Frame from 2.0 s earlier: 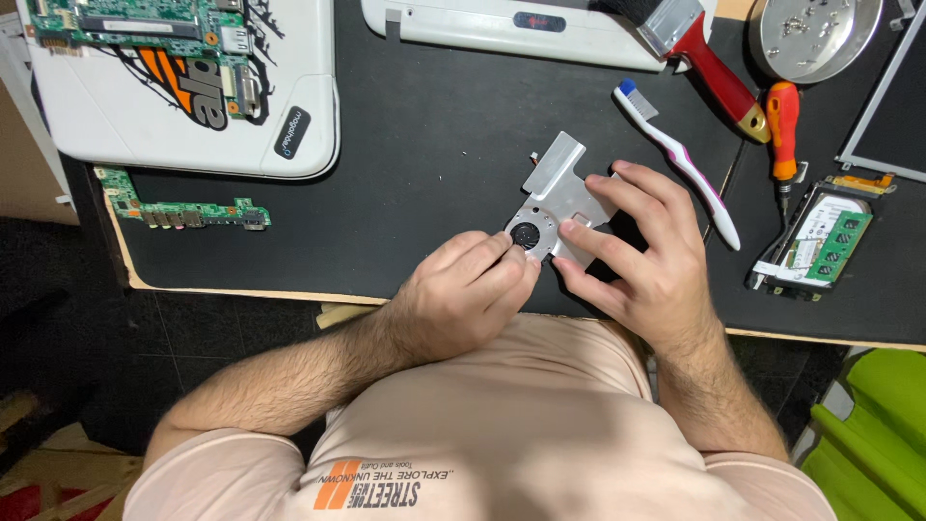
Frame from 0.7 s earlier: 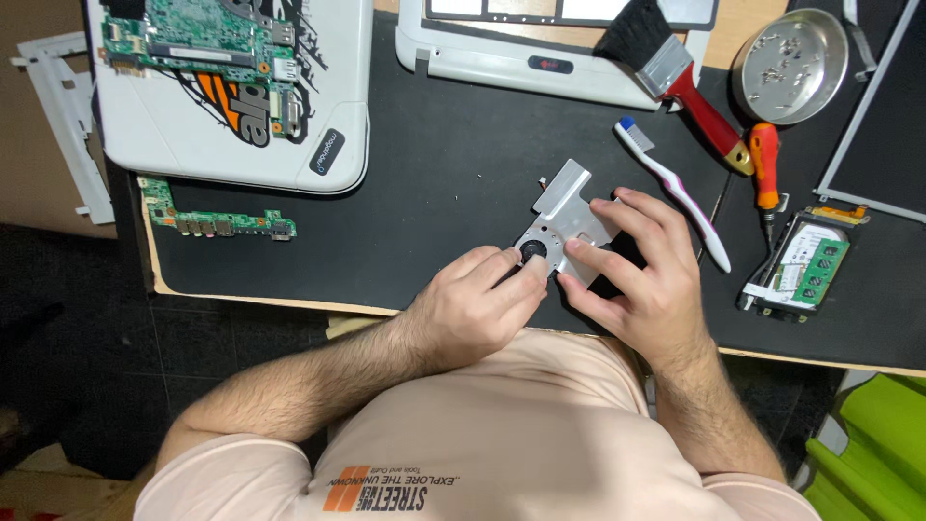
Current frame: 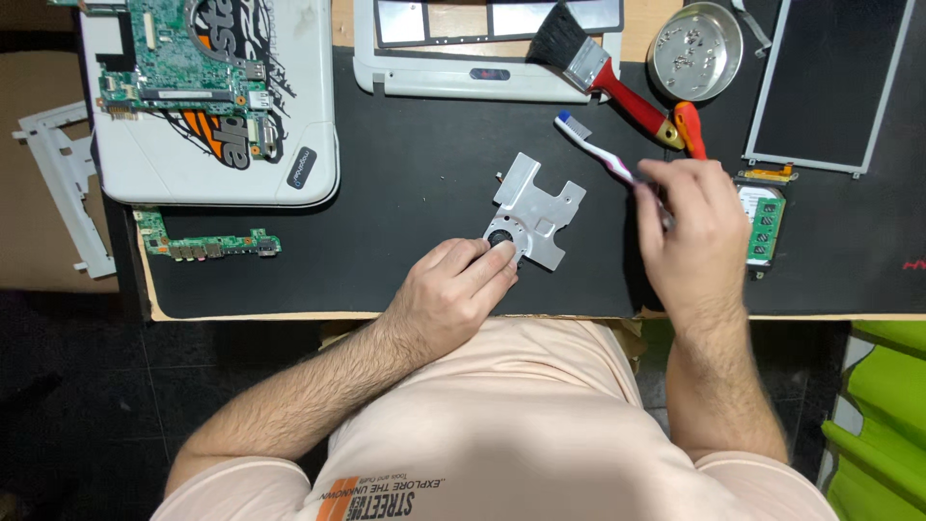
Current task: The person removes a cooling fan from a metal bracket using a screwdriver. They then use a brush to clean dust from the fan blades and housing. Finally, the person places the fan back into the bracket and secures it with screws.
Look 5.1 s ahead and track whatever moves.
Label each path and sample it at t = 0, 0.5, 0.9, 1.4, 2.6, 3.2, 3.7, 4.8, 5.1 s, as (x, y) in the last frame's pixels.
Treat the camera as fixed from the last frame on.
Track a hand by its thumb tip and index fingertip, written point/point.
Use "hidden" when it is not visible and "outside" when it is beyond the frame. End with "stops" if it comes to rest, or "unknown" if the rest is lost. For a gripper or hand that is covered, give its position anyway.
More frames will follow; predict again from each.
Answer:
orange and red screwdriver: (692, 135) (693, 141) (707, 128) (550, 210) (514, 231) (565, 247) (562, 254) (632, 234) (548, 213)
metal bracket with black cooling fan: (531, 217) (528, 218) (527, 215) (517, 217) (512, 211) (523, 215) stops
right hand: (646, 181)/(646, 165) (686, 164)/(702, 120) (707, 151)/(719, 106) (526, 220)/(554, 195) (501, 234)/(500, 222) (541, 254)/(565, 241) (534, 258)/(555, 247) (605, 240)/(639, 222) (522, 224)/(551, 204)

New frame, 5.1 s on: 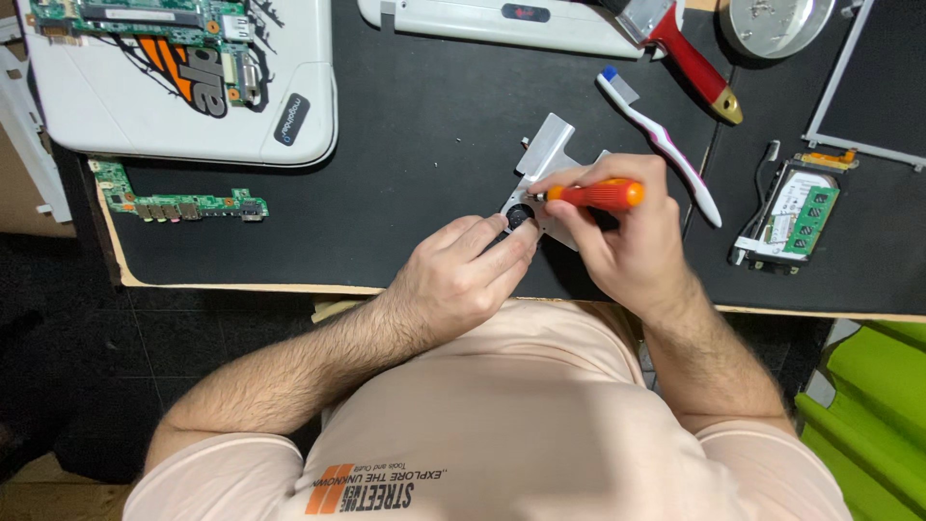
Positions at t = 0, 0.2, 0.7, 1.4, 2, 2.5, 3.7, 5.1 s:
orange and red screwdriver: (587, 194) (569, 194) (621, 195) (555, 232) (621, 281) (616, 279) (612, 281) (589, 282)
right hand: (552, 201)/(591, 182) (541, 201)/(571, 179) (578, 198)/(614, 183) (523, 195)/(526, 196) (582, 241)/(583, 235) (581, 240)/(578, 234) (579, 234)/(572, 232) (555, 226)/(558, 226)

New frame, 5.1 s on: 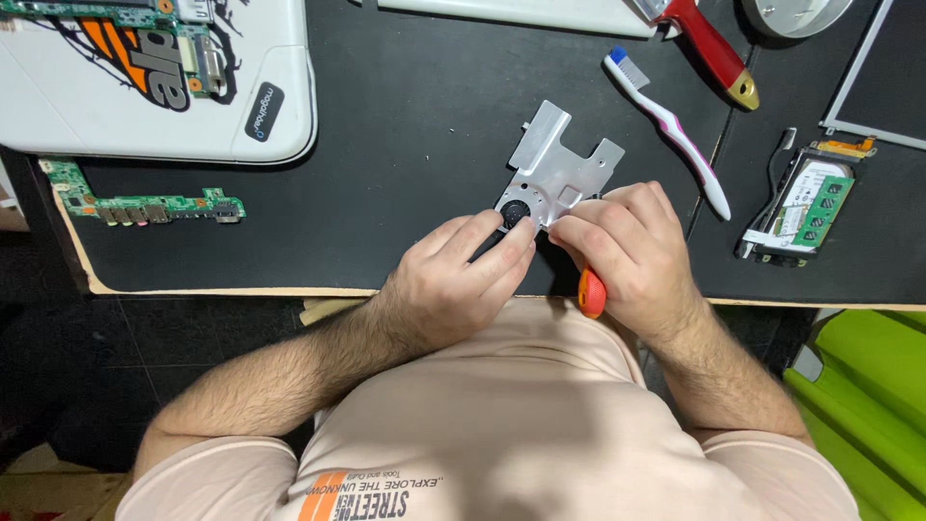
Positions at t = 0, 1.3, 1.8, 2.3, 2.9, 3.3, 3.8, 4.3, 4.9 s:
orange and red screwdriver: (590, 287) (586, 280) (585, 281) (585, 282) (584, 282) (584, 282) (605, 310) (591, 319) (609, 256)
metal bracket with black cooling fan: (551, 174) (549, 175) (551, 174) (552, 174) (550, 173) (550, 174) (554, 185) (556, 196) (553, 194)
left hand: (516, 255)/(525, 250) (521, 258)/(519, 256) (523, 256)/(518, 256) (522, 253)/(518, 252) (526, 249)/(515, 254) (527, 251)/(514, 256) (532, 267)/(539, 243) (532, 272)/(535, 250) (529, 264)/(531, 246)
right hand: (554, 227)/(557, 225) (543, 228)/(549, 223) (542, 226)/(547, 223) (544, 227)/(548, 223) (541, 226)/(548, 225) (541, 226)/(549, 224) (546, 263)/(550, 264) (548, 273)/(544, 268) (578, 262)/(654, 239)

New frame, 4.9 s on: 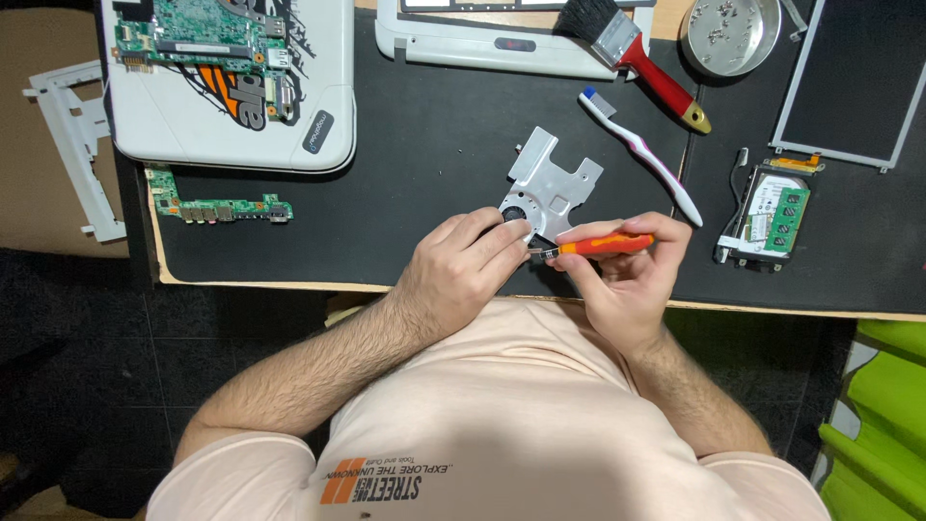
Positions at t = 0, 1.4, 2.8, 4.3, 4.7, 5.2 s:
orange and red screwdriver: (595, 246) (583, 257) (504, 133) (605, 182) stops
metal bracket with black cooling fan: (543, 192) (546, 194) (518, 210) (542, 190) stops
tiny screw: (462, 149) (462, 149) (463, 151) (537, 212) stops
right hand: (568, 254)/(630, 229) (542, 259)/(595, 240) (478, 144)/(511, 115) (565, 191)/(627, 144) stops

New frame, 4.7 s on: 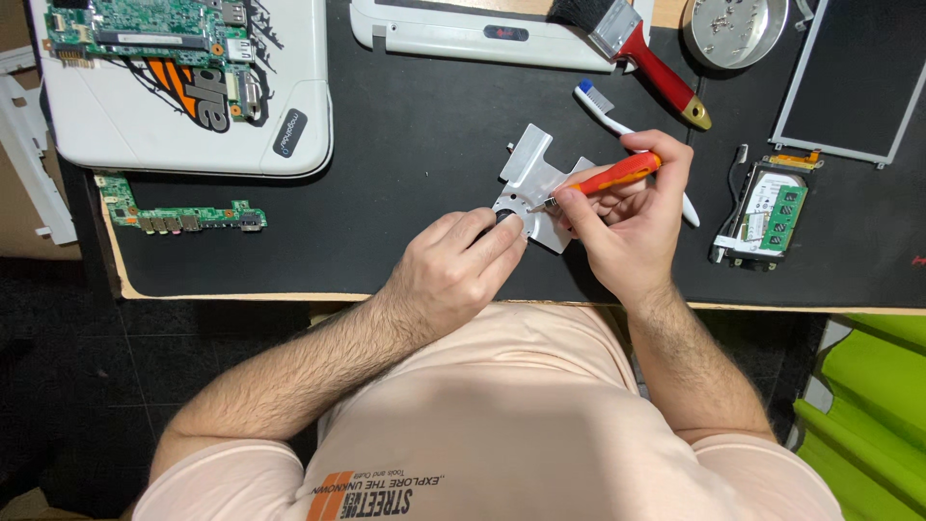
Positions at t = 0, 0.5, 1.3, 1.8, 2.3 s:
orange and red screwdriver: (603, 179) (604, 179) (583, 207) (561, 218) (561, 214)
right hand: (560, 190)/(625, 138) (558, 190)/(624, 138) (546, 206)/(602, 172) (538, 217)/(551, 182) (543, 217)/(577, 199)

